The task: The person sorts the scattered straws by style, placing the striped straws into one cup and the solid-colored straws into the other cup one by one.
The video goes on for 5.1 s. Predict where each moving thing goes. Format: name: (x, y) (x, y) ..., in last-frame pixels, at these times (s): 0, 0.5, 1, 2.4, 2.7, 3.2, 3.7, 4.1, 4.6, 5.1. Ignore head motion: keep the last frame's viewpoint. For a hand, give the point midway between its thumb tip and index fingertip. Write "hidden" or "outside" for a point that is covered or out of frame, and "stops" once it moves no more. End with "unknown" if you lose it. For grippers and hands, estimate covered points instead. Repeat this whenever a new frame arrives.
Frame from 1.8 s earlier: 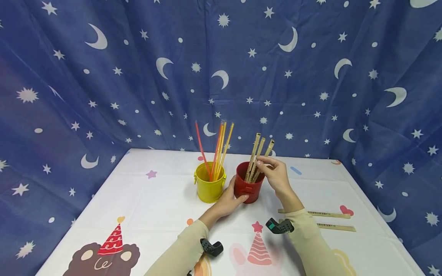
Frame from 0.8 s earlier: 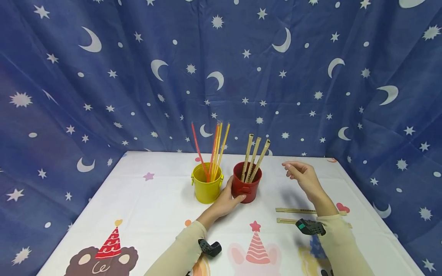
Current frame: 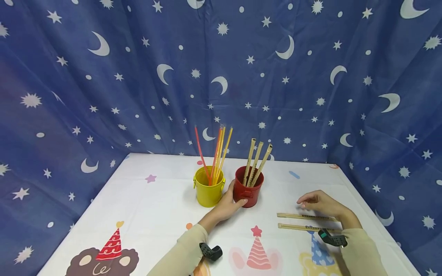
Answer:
tan paper-wrapped straw: (313, 218) (312, 217) (311, 217) (307, 181) (309, 180) (305, 169) (296, 155) (291, 155) (276, 159) (267, 165)
right hand: (298, 204) (301, 214) (302, 218) (305, 177) (308, 175) (304, 166) (296, 152) (293, 151) (277, 157) (267, 164)

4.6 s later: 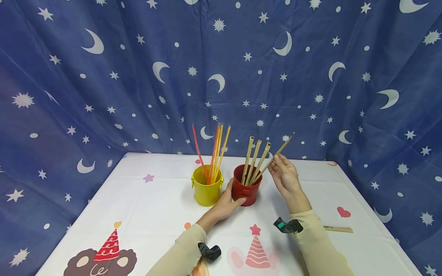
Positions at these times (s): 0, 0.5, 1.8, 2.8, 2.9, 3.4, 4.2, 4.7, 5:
tan paper-wrapped straw: (274, 157) (265, 163) (261, 164) stops
tan paper-wrapped straw: (326, 228) (326, 228) (326, 228) (314, 228) (314, 228) (313, 228) (301, 198) (300, 170) (293, 158)
right hand: (275, 156) (266, 162) (278, 166) (307, 223) (307, 224) (308, 227) (300, 197) (294, 172) (289, 159)

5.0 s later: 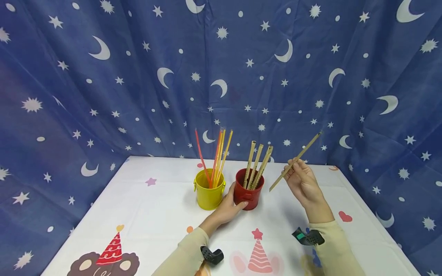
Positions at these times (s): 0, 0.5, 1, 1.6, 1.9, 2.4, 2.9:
tan paper-wrapped straw: (296, 161) (285, 161) (271, 165) (266, 169) stops
right hand: (291, 163) (284, 161) (270, 168) (263, 174) (262, 176) (264, 174) (273, 170)

